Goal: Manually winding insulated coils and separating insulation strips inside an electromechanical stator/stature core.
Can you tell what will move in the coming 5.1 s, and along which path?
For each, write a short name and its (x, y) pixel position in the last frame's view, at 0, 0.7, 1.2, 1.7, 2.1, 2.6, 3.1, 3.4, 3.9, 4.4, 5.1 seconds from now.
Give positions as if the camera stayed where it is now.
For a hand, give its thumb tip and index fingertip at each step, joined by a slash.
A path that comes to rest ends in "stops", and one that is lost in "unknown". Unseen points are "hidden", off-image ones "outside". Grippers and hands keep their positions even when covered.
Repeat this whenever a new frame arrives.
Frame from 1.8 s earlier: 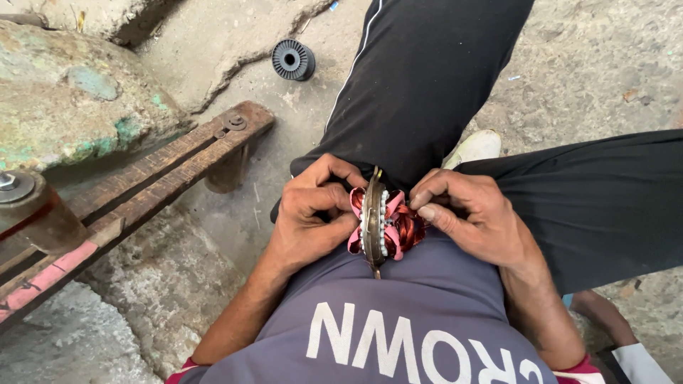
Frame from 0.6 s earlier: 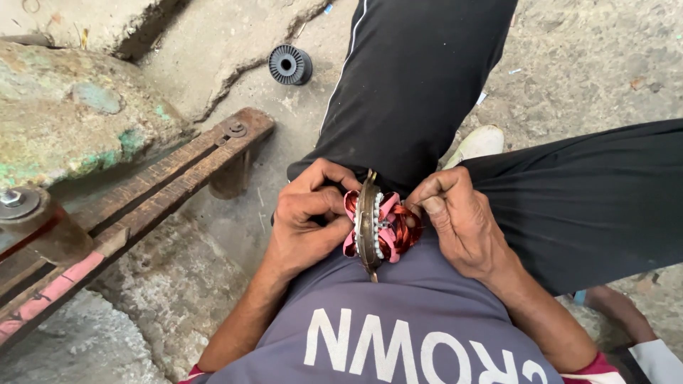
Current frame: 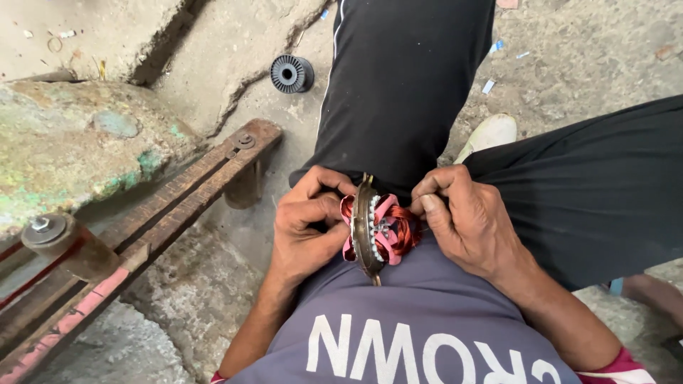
round metal stator with copper coils and pink tape: (374, 228) (373, 228) (374, 225) (384, 224) (385, 221) (381, 226) (383, 218) (387, 219) (387, 216) (388, 214) (379, 215)
left hand: (348, 223)/(344, 225) (351, 222)/(341, 225) (361, 222)/(355, 213) (363, 223)/(364, 198) (369, 218)/(368, 207) (368, 229)/(360, 219) (372, 218)/(374, 196) (375, 219)/(375, 197) (375, 208)/(367, 194) (374, 212)/(364, 198) (368, 212)/(363, 195)
right hand: (424, 192)/(430, 190) (440, 177)/(448, 176) (404, 218)/(422, 205) (425, 219)/(433, 211) (422, 213)/(425, 201) (421, 222)/(416, 199) (417, 217)/(420, 201) (419, 211)/(435, 205) (421, 202)/(440, 203) (421, 215)/(435, 201) (418, 215)/(425, 207)

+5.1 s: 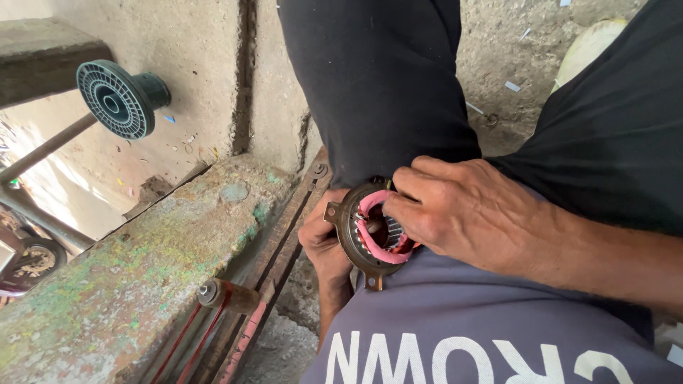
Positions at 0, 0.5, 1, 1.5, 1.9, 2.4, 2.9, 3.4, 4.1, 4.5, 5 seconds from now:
left hand: (375, 224)/(364, 210) (381, 230)/(370, 215) (379, 233)/(370, 216) (379, 233)/(368, 217) (375, 236)/(364, 226) (377, 233)/(365, 218) (375, 230)/(362, 215) stops
right hand: (408, 218)/(411, 208) (413, 217)/(407, 205) (413, 226)/(407, 210) (396, 228)/(391, 210) (409, 222)/(392, 209) (410, 223)/(403, 209) (411, 217)/(400, 206) (402, 222)/(392, 209) (407, 216)/(397, 204) (407, 215)/(405, 208) (409, 216)/(396, 203)

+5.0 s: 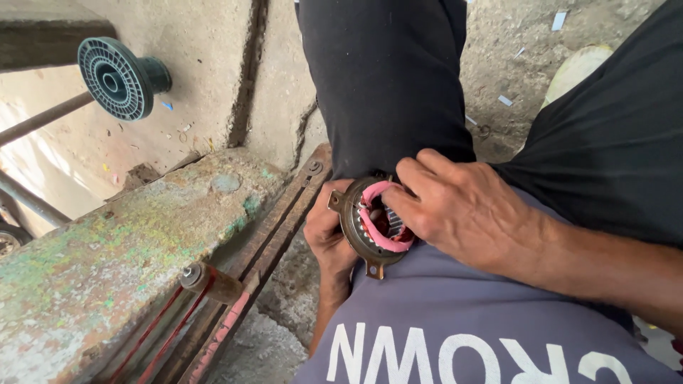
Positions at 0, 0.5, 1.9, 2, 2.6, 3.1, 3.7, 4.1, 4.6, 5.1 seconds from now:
round metal stator with copper coils and pink tape: (378, 220) (379, 221) (379, 222) (379, 221) (380, 223) (381, 223) (383, 224) (381, 225) (383, 225) (381, 245)
left hand: (378, 218)/(368, 201) (384, 219)/(368, 197) (383, 216)/(368, 199) (382, 214)/(368, 198) (382, 216)/(367, 202) (381, 217)/(367, 199) (384, 219)/(369, 207) (385, 222)/(371, 204) (378, 214)/(352, 204) (388, 226)/(351, 205)
right hand: (414, 203)/(403, 190) (411, 205)/(400, 193) (401, 200)/(416, 197) (400, 201)/(414, 198) (403, 208)/(399, 196) (416, 209)/(406, 196) (400, 204)/(419, 198) (401, 202)/(419, 193) (401, 213)/(415, 201) (400, 225)/(405, 215)

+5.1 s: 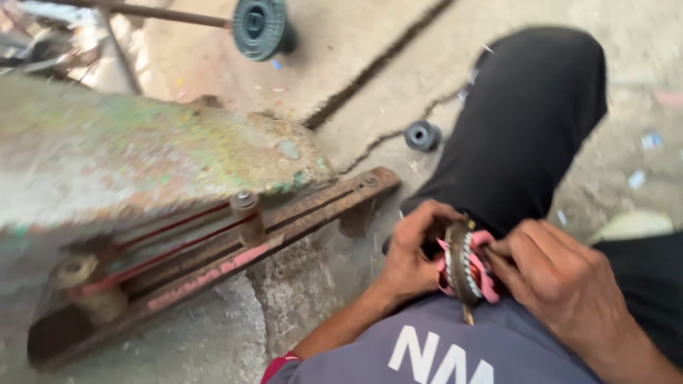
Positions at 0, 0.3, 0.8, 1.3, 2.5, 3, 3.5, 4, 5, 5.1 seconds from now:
round metal stator with copper coils and pink tape: (465, 265) (467, 268) (454, 274) (465, 273) (466, 261) (472, 261) (466, 254) (460, 255) (472, 258) (471, 256)
left hand: (481, 254)/(459, 221) (469, 261)/(459, 225) (460, 269)/(450, 229) (471, 279)/(462, 228) (470, 264)/(468, 220) (473, 257)/(482, 215) (475, 251)/(478, 206) (462, 246)/(474, 202) (475, 251)/(485, 207) (478, 251)/(487, 205)
right hand: (494, 259)/(509, 254) (488, 260)/(507, 254) (481, 259)/(496, 253) (489, 263)/(506, 254) (485, 248)/(514, 251) (493, 251)/(519, 251) (494, 244)/(513, 246) (491, 245)/(506, 249) (501, 250)/(522, 247) (532, 259)/(554, 252)

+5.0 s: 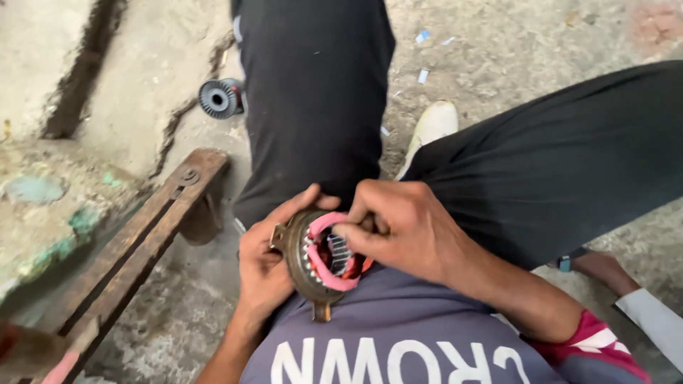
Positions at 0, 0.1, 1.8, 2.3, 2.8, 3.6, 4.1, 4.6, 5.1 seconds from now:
round metal stator with copper coils and pink tape: (322, 255) (321, 252) hidden hidden (278, 228) (304, 266) (309, 274) (316, 275) (318, 273)
small white insulation strip: hidden hidden hidden hidden (657, 113) (646, 185) (633, 193) (630, 192) (629, 189)
right hand: (345, 236)/(361, 220) (374, 236)/(390, 216) (565, 142)/(567, 143) (578, 121)/(581, 118) (669, 118)/(679, 110) (632, 198)/(661, 195) (620, 204)/(651, 197) (616, 199)/(648, 198) (633, 189)/(671, 205)

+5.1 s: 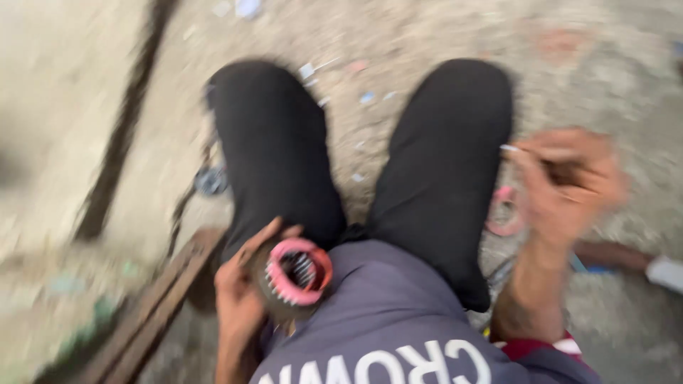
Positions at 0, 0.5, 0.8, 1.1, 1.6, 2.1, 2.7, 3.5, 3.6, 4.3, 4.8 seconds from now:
round metal stator with copper coils and pink tape: (292, 277) (273, 283) (259, 274) stops
small white insulation strip: (509, 148) (361, 296) (360, 280) (356, 281) (266, 241) (240, 180) (261, 223) (252, 251) (253, 251) hidden hidden
left hand: (284, 258)/(278, 223) (269, 274)/(253, 230) (260, 272)/(240, 227) (255, 270)/(239, 225) (258, 264)/(244, 224) (253, 267)/(242, 224) (253, 263)/(242, 222) stops
right hand: (514, 148)/(539, 152) (371, 300)/(362, 281) (372, 286)/(359, 268) (371, 285)/(358, 271) (284, 256)/(274, 238) (248, 182)/(237, 173) (266, 210)/(263, 204) (265, 261)/(260, 247) (267, 260)/(260, 247) (283, 258)/(256, 239) (272, 251)/(247, 242)

